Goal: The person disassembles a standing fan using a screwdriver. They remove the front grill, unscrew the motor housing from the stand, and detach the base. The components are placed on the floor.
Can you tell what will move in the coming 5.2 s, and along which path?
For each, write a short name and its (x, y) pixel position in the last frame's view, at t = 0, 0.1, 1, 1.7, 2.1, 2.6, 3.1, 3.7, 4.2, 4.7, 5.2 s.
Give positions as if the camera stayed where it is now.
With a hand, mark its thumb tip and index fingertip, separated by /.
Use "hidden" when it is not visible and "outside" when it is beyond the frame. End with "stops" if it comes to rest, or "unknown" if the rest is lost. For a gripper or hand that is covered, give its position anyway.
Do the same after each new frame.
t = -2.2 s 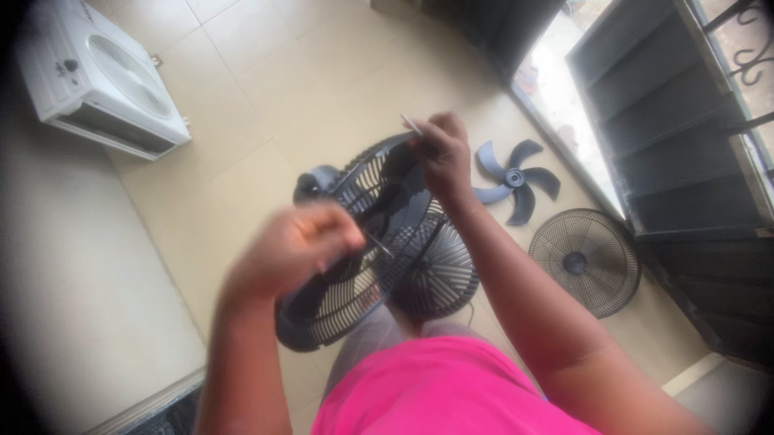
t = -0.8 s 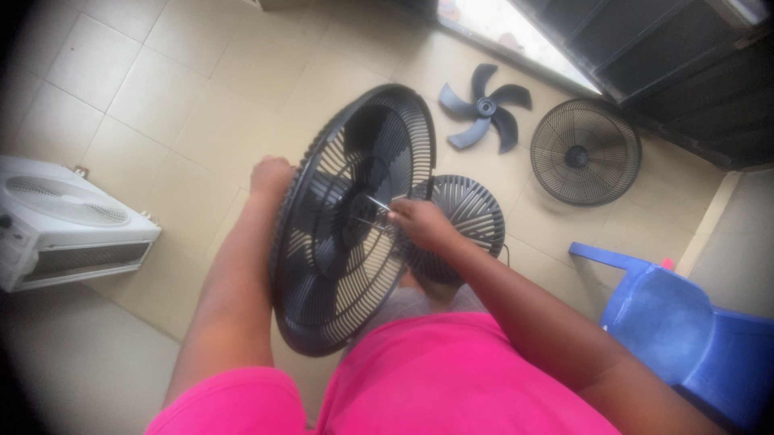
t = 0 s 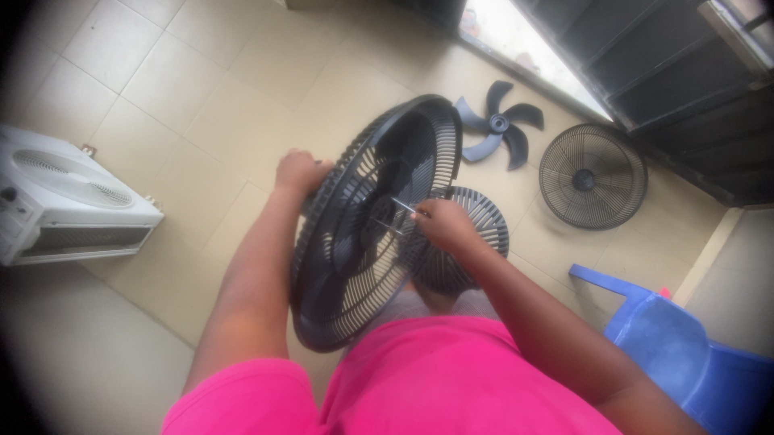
left hand: (329, 161)/(311, 166) (329, 162)/(311, 167) (334, 171)/(315, 179) (339, 176)/(323, 181) (336, 176)/(321, 182) (335, 177)/(320, 182) (334, 178)/(319, 183) (332, 180)/(316, 186) stops
right hand: (413, 216)/(417, 212) (413, 215)/(416, 210) (414, 216)/(413, 222) (426, 223)/(422, 215) (420, 220)/(425, 236) (420, 225)/(436, 227) (420, 209)/(425, 225) (417, 221)/(434, 238) (415, 223)/(430, 219) (419, 227)/(426, 225) (423, 220)/(413, 233)

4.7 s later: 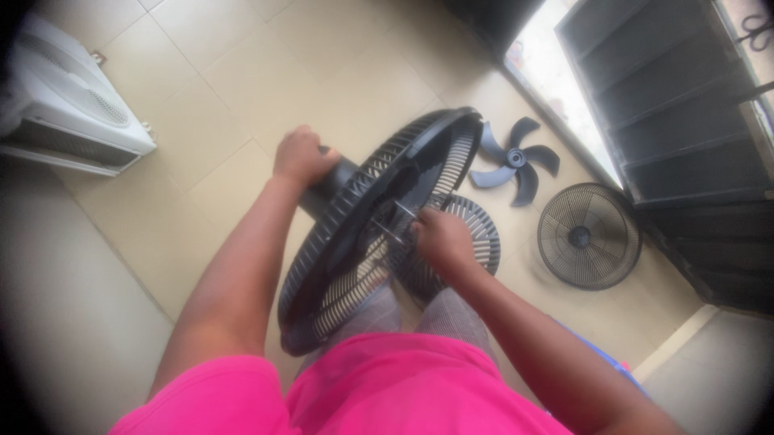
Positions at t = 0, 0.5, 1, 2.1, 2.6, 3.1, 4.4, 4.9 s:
black-handled screwdriver: (415, 216) (417, 218) (427, 206) (423, 205) (431, 203) (434, 202) (424, 194) (430, 194)
left hand: (334, 149)/(316, 148) (337, 150)/(317, 151) (336, 145)/(317, 149) (344, 143)/(322, 147) (353, 145)/(329, 147) (344, 141)/(324, 144) (342, 146)/(321, 149) (339, 150)/(318, 154)
right hand: (416, 224)/(423, 224) (424, 217)/(410, 227) (429, 198)/(423, 199) (429, 216)/(430, 211) (438, 208)/(440, 207) (439, 207)/(439, 200) (435, 206)/(428, 200) (442, 196)/(435, 194)

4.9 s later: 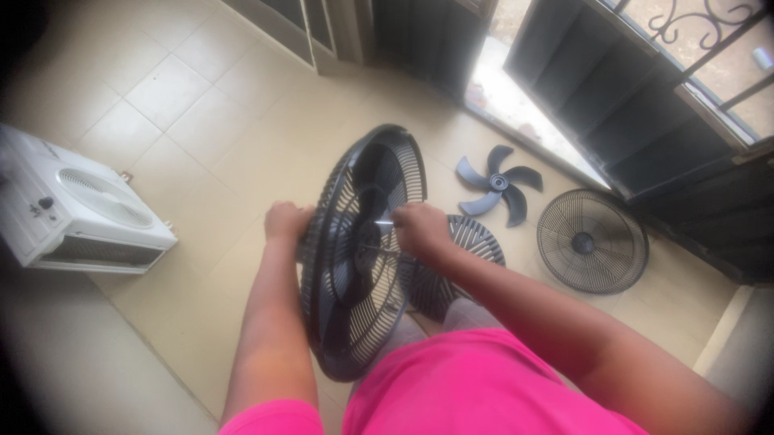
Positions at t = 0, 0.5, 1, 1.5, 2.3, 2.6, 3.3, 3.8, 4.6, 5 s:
black-handled screwdriver: (392, 224) (393, 230) (390, 233) (395, 236) (391, 235) (394, 235) (394, 238) (399, 240) (392, 234) (386, 229)
left hand: (311, 204)/(294, 212) (307, 211)/(291, 219) (307, 214)/(291, 221) (306, 215)/(290, 222) (303, 217)/(287, 225) (304, 217)/(288, 224) (306, 215)/(292, 223) (310, 215)/(295, 222) (293, 222)/(285, 227) (289, 225)/(284, 227)
right hand: (402, 222)/(396, 222) (394, 238)/(390, 227) (395, 230)/(402, 241) (401, 233)/(393, 228) (398, 239)/(399, 239) (398, 230)/(399, 243) (397, 240)/(407, 238) (411, 234)/(401, 240) (395, 242)/(397, 232) (392, 236)/(388, 230)

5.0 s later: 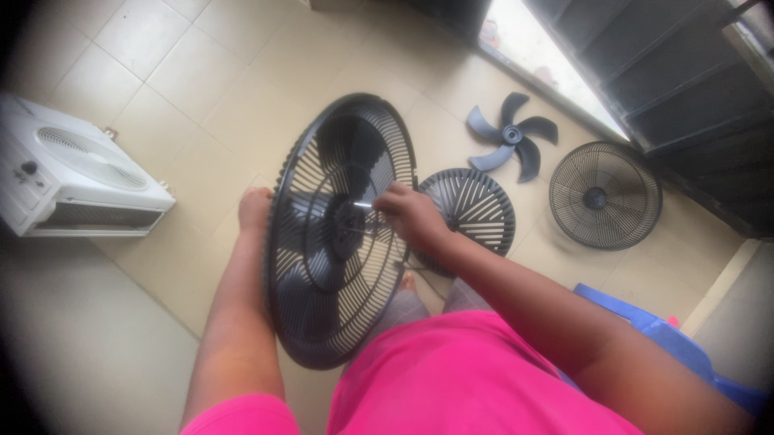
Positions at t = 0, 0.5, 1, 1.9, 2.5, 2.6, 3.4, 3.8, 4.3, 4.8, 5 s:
left hand: (278, 195)/(274, 197) (271, 197)/(272, 197) (273, 199)/(272, 199) (279, 198)/(266, 208) (281, 200)/(269, 209) (281, 201)/(269, 210) (277, 200)/(265, 209) stops
right hand: (380, 214)/(376, 207) (381, 216)/(386, 199) (379, 209)/(386, 222) (375, 215)/(373, 217) (372, 219)/(371, 213) (377, 203)/(374, 207) (370, 210)/(382, 208) (371, 214)/(382, 219) (377, 205)/(380, 203) (367, 212)/(386, 210) (374, 210)/(381, 203)

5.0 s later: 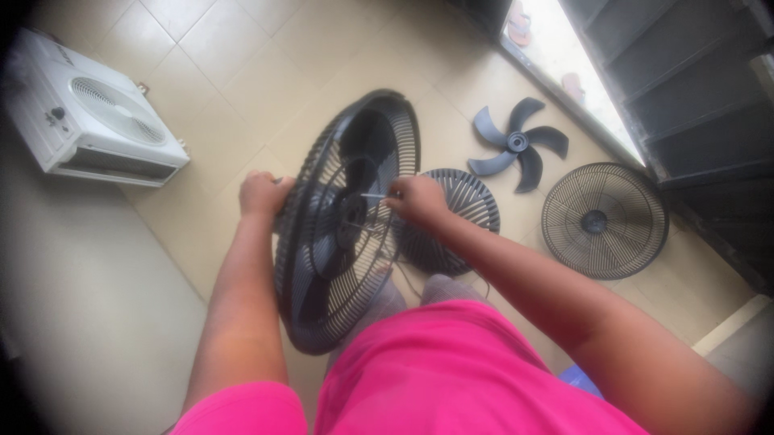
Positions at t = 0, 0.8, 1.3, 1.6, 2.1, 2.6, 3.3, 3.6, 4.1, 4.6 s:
black rear fan grille: (346, 219) (346, 219) (346, 219) (346, 219) (346, 219) (346, 219) (559, 142) (579, 152) (627, 152) (657, 169)
black-handled screwdriver: (386, 196) (404, 193) (431, 188) (447, 186) (480, 161) (506, 156) (544, 165) hidden hidden hidden
left hand: (289, 179)/(275, 186) (308, 165)/(291, 169) (345, 141)/(325, 143) (362, 132)/(342, 134) (403, 106)/(385, 109) (451, 94)/(441, 88) (542, 113)/(531, 107) (562, 121)/(552, 112) (599, 134)/(589, 135) (642, 152)/(626, 129)
right hand: (387, 203)/(394, 197) (406, 196)/(409, 192) (433, 190)/(430, 192) (445, 184)/(439, 183) (479, 160)/(474, 161) (499, 154)/(493, 146) (532, 162)/(527, 157) (549, 170)/(542, 168) (590, 181)/(579, 169) (603, 188)/(592, 183)

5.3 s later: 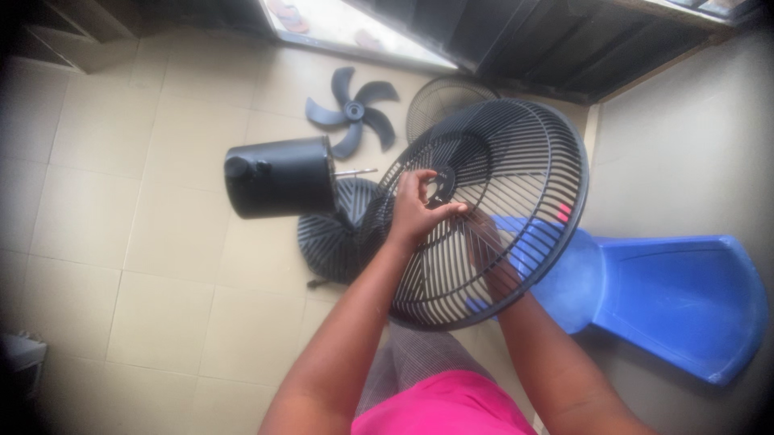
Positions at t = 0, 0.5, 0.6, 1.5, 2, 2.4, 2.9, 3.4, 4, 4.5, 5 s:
black rear fan grille: (466, 208) (421, 251) (351, 293) (95, 419) (126, 373) (133, 371) (75, 422) (63, 425) (89, 398) (123, 384) (27, 387)
black-handled screwdriver: hidden hidden (414, 221) (241, 262) (231, 241) (226, 258) (205, 233) (239, 238) (287, 191) (396, 159) (431, 152)
left hand: (463, 208)/(432, 178) (402, 201)/(409, 193) (370, 202)/(382, 190) (233, 241)/(264, 222) (243, 241)/(258, 226) (248, 244)/(262, 232) (233, 258)/(248, 248) (277, 264)/(262, 241) (277, 263)/(270, 244) (244, 258)/(264, 241) (211, 207)/(237, 202)
right hand: (458, 212)/(451, 209) (438, 227)/(437, 214) (427, 233)/(420, 220) (256, 275)/(250, 266) (228, 264)/(230, 253) (230, 267)/(234, 264) (213, 259)/(216, 257) (250, 262)/(253, 255) (280, 209)/(283, 201) (373, 183)/(377, 176) (407, 162)/(397, 167)

